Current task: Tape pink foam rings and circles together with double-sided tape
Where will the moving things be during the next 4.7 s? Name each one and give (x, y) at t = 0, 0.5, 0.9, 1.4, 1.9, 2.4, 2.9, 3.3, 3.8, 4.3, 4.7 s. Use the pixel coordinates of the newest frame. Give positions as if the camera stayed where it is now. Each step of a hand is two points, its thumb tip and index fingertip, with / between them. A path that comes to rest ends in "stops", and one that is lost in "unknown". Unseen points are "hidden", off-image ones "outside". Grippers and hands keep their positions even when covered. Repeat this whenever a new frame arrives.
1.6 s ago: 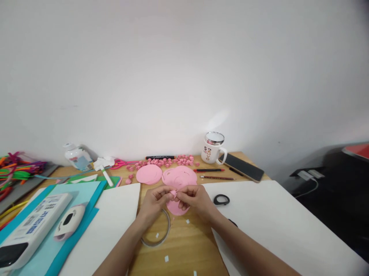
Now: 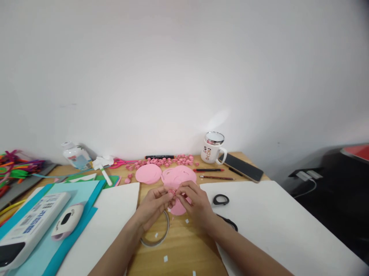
small rolled pink rose: (174, 193) (173, 194) (173, 194) (172, 192) (173, 192) (172, 194) (172, 191) (174, 191) (197, 160) stops
left hand: (174, 195)/(177, 194) (176, 195)/(178, 195) (177, 195)/(179, 197) (176, 193)/(178, 190) (177, 193)/(179, 192) (177, 195)/(177, 194) (173, 188)/(178, 196) (173, 188)/(179, 197) (167, 190)/(170, 184) stops
right hand: (180, 194)/(176, 197) (180, 194)/(175, 195) (179, 196)/(173, 194) (177, 197)/(171, 193) (178, 196)/(174, 195) (177, 199)/(172, 198) (179, 195)/(175, 194) (179, 194)/(176, 194) (196, 161)/(196, 163) stops

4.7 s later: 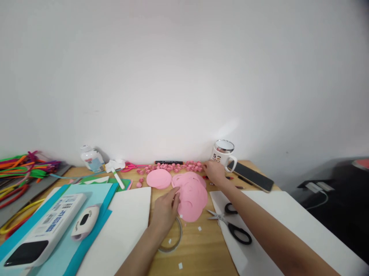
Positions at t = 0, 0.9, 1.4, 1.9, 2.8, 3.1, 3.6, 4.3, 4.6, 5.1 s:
pink spiral-cut circle: (193, 193) (189, 197) (191, 195) (194, 193) (194, 191) (191, 194) (189, 196) (187, 198) (189, 204) (190, 208)
left hand: (179, 195)/(182, 189) (175, 196)/(178, 190) (182, 196)/(181, 192) (179, 186)/(183, 194) (185, 191)/(184, 185) (184, 189)/(186, 185) (176, 185)/(178, 187) (174, 186)/(177, 185) (182, 189)/(182, 191) (184, 192)/(182, 195)
right hand: (205, 166)/(205, 169) (189, 212)/(187, 196) (191, 206)/(192, 197) (198, 192)/(197, 186) (197, 190)/(197, 180) (198, 188)/(195, 182) (196, 196)/(189, 190) (193, 199)/(192, 193) (192, 201)/(190, 196) (192, 203)/(193, 202)

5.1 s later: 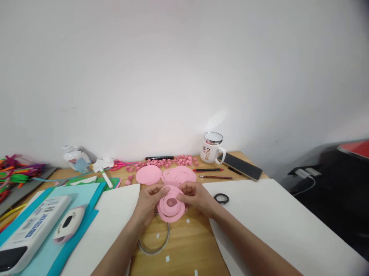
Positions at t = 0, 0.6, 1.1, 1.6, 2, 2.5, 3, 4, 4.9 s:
pink spiral-cut circle: (171, 204) (180, 218) (175, 212) stops
left hand: (170, 188)/(169, 191) (177, 194)/(181, 200) (173, 189)/(176, 193) (174, 190)/(177, 193) (174, 189)/(177, 192) (173, 190)/(175, 194) (174, 189)/(175, 196) (173, 189)/(176, 191) (176, 190)/(179, 196)
right hand: (178, 198)/(180, 197) (178, 194)/(181, 199) (182, 192)/(176, 187) (181, 191)/(179, 192) (182, 189)/(180, 193) (183, 190)/(181, 186) (183, 189)/(183, 184) (183, 193)/(181, 180) (182, 192)/(182, 181)

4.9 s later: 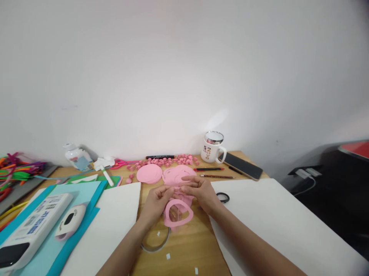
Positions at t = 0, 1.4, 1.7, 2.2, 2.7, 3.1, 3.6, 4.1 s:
pink spiral-cut circle: (178, 211) (176, 235) (175, 227) (178, 214) (179, 205) (179, 206) (180, 204) (178, 213)
left hand: (177, 189)/(180, 194) (183, 205)/(178, 220) (181, 197)/(178, 209) (178, 193)/(183, 195) (178, 190)/(178, 190) (178, 191)/(178, 198) (176, 189)/(177, 199) (174, 189)/(176, 201)
right hand: (183, 190)/(183, 180) (174, 224)/(172, 195) (173, 208)/(174, 193) (179, 192)/(176, 190) (186, 183)/(183, 182) (185, 184)/(184, 180) (186, 183)/(187, 179) (185, 185)/(186, 186)

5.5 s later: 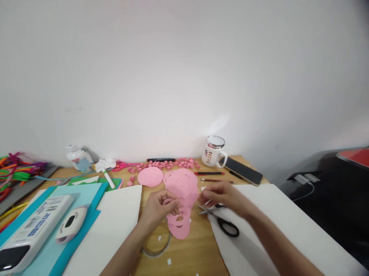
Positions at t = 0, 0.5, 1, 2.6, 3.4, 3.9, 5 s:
pink spiral-cut circle: (179, 219) (178, 216) (178, 216) (178, 217) (176, 217) (176, 217) (183, 202)
left hand: (183, 201)/(179, 204) (176, 194)/(176, 199) (176, 194)/(176, 200) (177, 194)/(176, 199) (173, 192)/(172, 196) (175, 193)/(172, 197) (179, 199)/(183, 199)
right hand: (205, 194)/(202, 200) (235, 172)/(236, 159) (234, 171)/(239, 158) (253, 157)/(259, 160) (171, 193)/(167, 190) (174, 193)/(173, 194) (189, 182)/(189, 177)

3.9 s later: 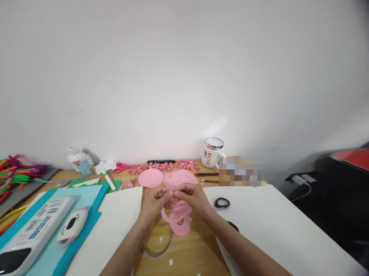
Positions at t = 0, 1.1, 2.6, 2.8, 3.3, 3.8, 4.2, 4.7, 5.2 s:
pink spiral-cut circle: (178, 217) (184, 202) (180, 206) stops
left hand: (176, 194)/(173, 197) (180, 199)/(184, 199) (179, 193)/(180, 202) (179, 193)/(180, 203) (179, 192)/(180, 203) (177, 191)/(179, 205) (178, 192)/(180, 205) (177, 192)/(178, 204) (177, 191)/(178, 202)
right hand: (175, 194)/(174, 194) (190, 182)/(190, 178) (185, 189)/(183, 185) (185, 190)/(184, 187) (185, 188)/(184, 184) (186, 186)/(185, 184) (186, 187)/(186, 185) (186, 187)/(184, 183) (186, 187)/(183, 184)

